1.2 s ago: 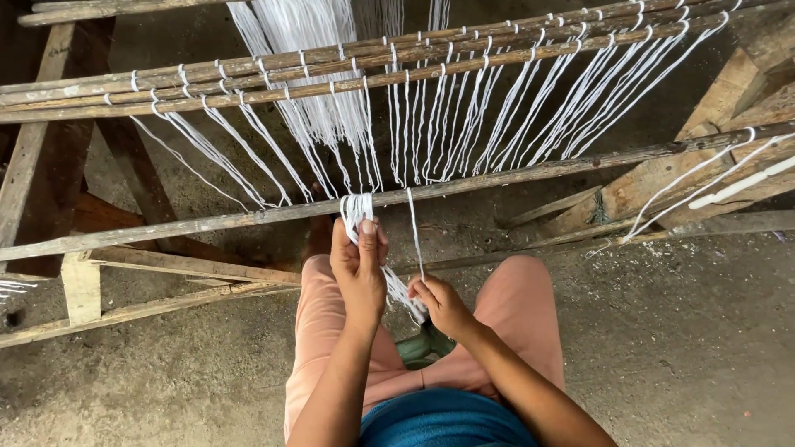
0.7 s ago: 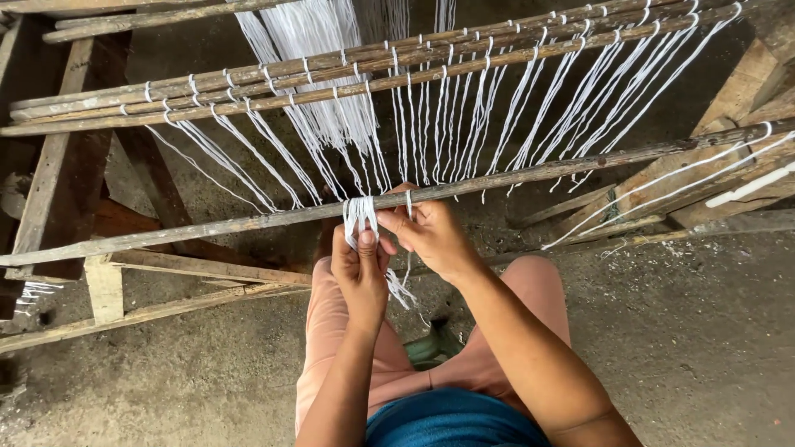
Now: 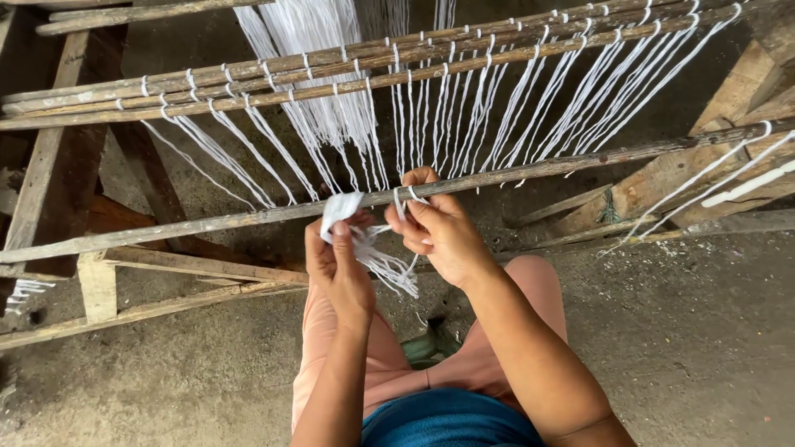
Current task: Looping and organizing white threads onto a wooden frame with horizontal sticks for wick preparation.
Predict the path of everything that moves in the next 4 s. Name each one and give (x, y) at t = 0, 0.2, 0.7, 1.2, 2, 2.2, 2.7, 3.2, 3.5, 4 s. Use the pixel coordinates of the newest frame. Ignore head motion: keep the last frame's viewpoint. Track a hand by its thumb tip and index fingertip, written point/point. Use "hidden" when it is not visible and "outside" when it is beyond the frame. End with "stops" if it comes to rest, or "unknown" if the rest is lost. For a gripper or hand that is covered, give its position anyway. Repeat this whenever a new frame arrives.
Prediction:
bundle of white threads: (352, 233) (342, 236) (329, 232) (325, 232) (350, 233) stops
single white thread: (416, 242) (445, 255) (608, 242) (616, 223) (643, 191) stops
single white thread: (395, 216) (408, 231) (578, 205) (584, 191) (598, 190) stops
left hand: (335, 227)/(346, 227) (342, 230)/(351, 232) (337, 224)/(339, 228) (336, 224)/(337, 227) (351, 228)/(365, 229) (349, 231)/(367, 228) (345, 229)/(362, 228) (346, 227)/(363, 229) (348, 227)/(362, 228) (346, 221)/(358, 224)
right hand: (406, 194)/(404, 185) (417, 209)/(399, 227) (617, 163)/(599, 177) (651, 160)/(653, 167) (397, 237)/(389, 241) (363, 218)/(357, 210) (388, 198)/(383, 203) (364, 215)/(359, 214) (392, 204)/(387, 201) (410, 209)/(411, 200)

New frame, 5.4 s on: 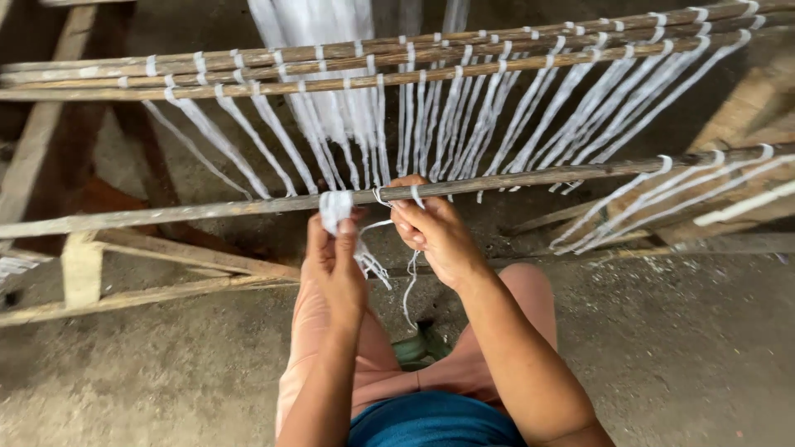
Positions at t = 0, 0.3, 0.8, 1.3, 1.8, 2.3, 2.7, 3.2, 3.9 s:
single white thread: (414, 258) (505, 262) (546, 255) (571, 208) stops
single white thread: (380, 222) (545, 215) (564, 228) (514, 238) (523, 221) stops
single white thread: hidden hidden hidden hidden hidden hidden hidden (360, 211) (375, 228)
left hand: (347, 221)/(351, 217) (345, 223)/(349, 227) (340, 228)/(340, 233) (345, 229)/(346, 236) (347, 223)/(351, 228) (358, 220)/(351, 222) (358, 217)/(361, 224) (346, 222)/(347, 226) (341, 218)/(345, 219)
right hand: (401, 208)/(396, 204) (496, 198)/(481, 212) (579, 188)/(569, 200) (528, 221)/(494, 231) (386, 247)/(390, 264) (360, 207)/(357, 198) (365, 212)/(363, 200) (364, 210)/(367, 211) (388, 211)/(389, 214)

